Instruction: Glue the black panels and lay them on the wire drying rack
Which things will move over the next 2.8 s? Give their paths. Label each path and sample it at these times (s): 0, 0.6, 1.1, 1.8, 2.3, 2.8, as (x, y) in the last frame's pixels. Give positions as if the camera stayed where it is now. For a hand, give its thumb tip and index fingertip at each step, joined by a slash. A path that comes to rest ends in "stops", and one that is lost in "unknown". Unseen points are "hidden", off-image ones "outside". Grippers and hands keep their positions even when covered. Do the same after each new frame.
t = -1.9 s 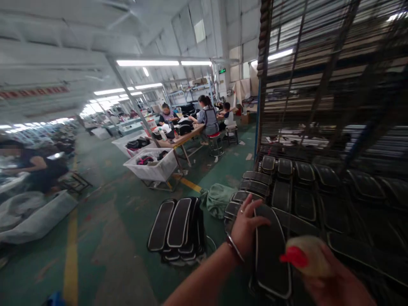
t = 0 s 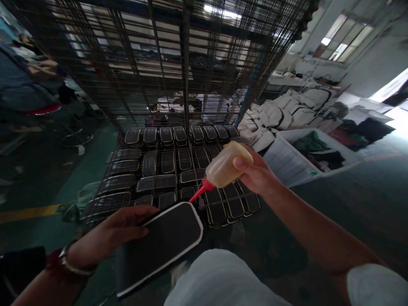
glue squeeze bottle with red nozzle: (225, 167) (227, 174) (232, 176) (225, 172) (212, 192) (205, 204)
black panel with white edging: (161, 247) (159, 252) (153, 236) (154, 232) (149, 238) hidden
left hand: (155, 226)/(161, 214) (151, 232)/(158, 216) (146, 219)/(149, 207) (150, 219)/(151, 204) (149, 221)/(147, 204) unknown
right hand: (235, 158)/(227, 150) (235, 168)/(226, 157) (242, 169)/(233, 158) (232, 165)/(231, 161) (219, 185)/(218, 178) (211, 199)/(211, 186)

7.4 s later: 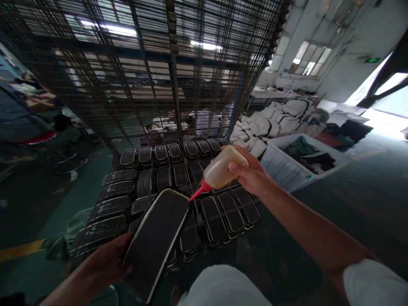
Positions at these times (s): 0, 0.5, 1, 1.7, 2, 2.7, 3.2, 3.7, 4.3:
glue squeeze bottle with red nozzle: (223, 169) (222, 171) (214, 185) (201, 209) (198, 220) (188, 220) (183, 193) (191, 196) (326, 221)
black panel with white edging: (157, 241) (155, 235) (155, 234) (149, 238) (146, 237) (141, 231) (154, 235) (144, 234) (198, 198)
left hand: (135, 263)/(150, 239) (140, 255)/(153, 231) (144, 249)/(154, 229) (142, 248)/(151, 226) (141, 247)/(145, 229) (139, 240)/(141, 224) (150, 251)/(154, 230) (135, 252)/(145, 229) (195, 205)/(192, 198)
right hand: (229, 165)/(224, 153) (227, 164)/(227, 160) (218, 178)/(218, 174) (207, 204)/(206, 188) (203, 219)/(202, 197) (196, 205)/(193, 206) (185, 190)/(191, 182) (190, 199)/(200, 180) (332, 221)/(327, 211)

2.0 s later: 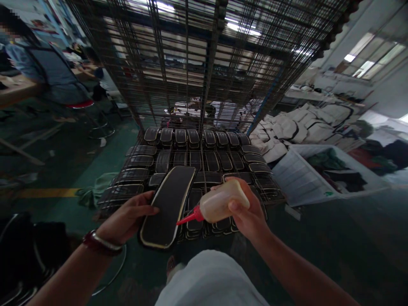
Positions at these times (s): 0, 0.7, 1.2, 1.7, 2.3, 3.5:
glue squeeze bottle with red nozzle: (221, 201) (208, 200) (206, 174) (214, 179) (348, 240) (339, 218)
black panel with white edging: (168, 205) (163, 199) (175, 205) (166, 202) (213, 184) (268, 178)
left hand: (165, 211)/(167, 197) (161, 206)/(163, 193) (171, 217)/(174, 201) (159, 214)/(167, 198) (209, 190)/(206, 183) (261, 177)/(256, 174)
right hand: (230, 201)/(226, 181) (219, 187)/(212, 189) (210, 171)/(214, 166) (214, 181)/(223, 166) (356, 242)/(352, 231) (347, 217)/(341, 216)

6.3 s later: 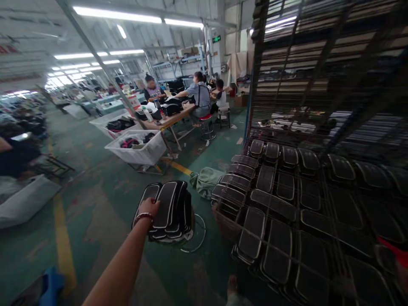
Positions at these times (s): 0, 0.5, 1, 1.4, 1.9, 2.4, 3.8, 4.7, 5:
glue squeeze bottle with red nozzle: hidden hidden hidden (382, 198) outside (402, 219) outside outside outside
black panel with white edging: (147, 202) (156, 197) (166, 192) (230, 219) (247, 230) (247, 230) (256, 244) (273, 229) (277, 229)

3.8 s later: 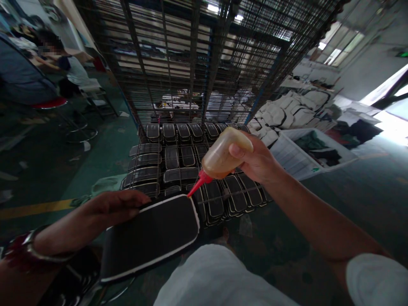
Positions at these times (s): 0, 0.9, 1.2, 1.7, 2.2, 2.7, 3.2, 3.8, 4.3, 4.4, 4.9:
glue squeeze bottle with red nozzle: (224, 155) (237, 156) (238, 155) (226, 169) (217, 186) (217, 184) (216, 183) (222, 183) (220, 198) (217, 196) (230, 188)
black panel with white edging: (152, 236) (163, 209) (171, 204) (173, 199) (166, 196) (157, 191) (157, 186) (162, 187) (184, 180) (186, 181) (197, 187)
left hand: (142, 212)/(150, 206) (153, 200)/(152, 188) (162, 199)/(159, 185) (166, 195)/(162, 183) (156, 193)/(155, 182) (141, 193)/(141, 182) (144, 194)/(141, 179) (145, 196)/(139, 187) (186, 186)/(183, 186) unknown
right hand: (229, 148)/(225, 142) (245, 144)/(239, 150) (245, 143)/(240, 150) (231, 161)/(229, 162) (221, 183)/(219, 173) (223, 184)/(223, 170) (221, 183)/(225, 170) (223, 186)/(229, 168) (225, 184)/(214, 188) (226, 184)/(215, 187) (232, 178)/(221, 178)

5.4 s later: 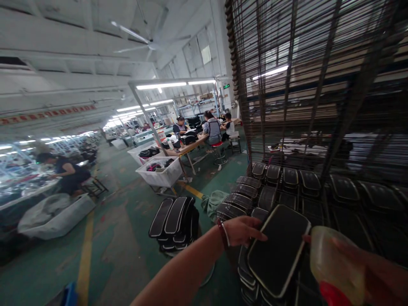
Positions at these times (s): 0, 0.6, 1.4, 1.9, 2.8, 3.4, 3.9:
glue squeeze bottle with red nozzle: (335, 265) (406, 214) outside (396, 243) (365, 269) (339, 264) (341, 227)
black panel with white edging: (279, 248) (270, 246) (275, 248) (280, 245) (276, 235) (272, 226) (300, 249)
left hand: (266, 243)/(268, 232) (253, 245)/(262, 219) (268, 249)/(277, 242) (276, 249)/(280, 239) (279, 237)/(277, 226) (271, 230)/(270, 221) (297, 258)/(297, 240)
right hand: (327, 245)/(314, 241) outside/(407, 201) outside outside/(401, 234) (376, 269)/(372, 247) (358, 253)/(342, 255) (351, 221)/(352, 219)

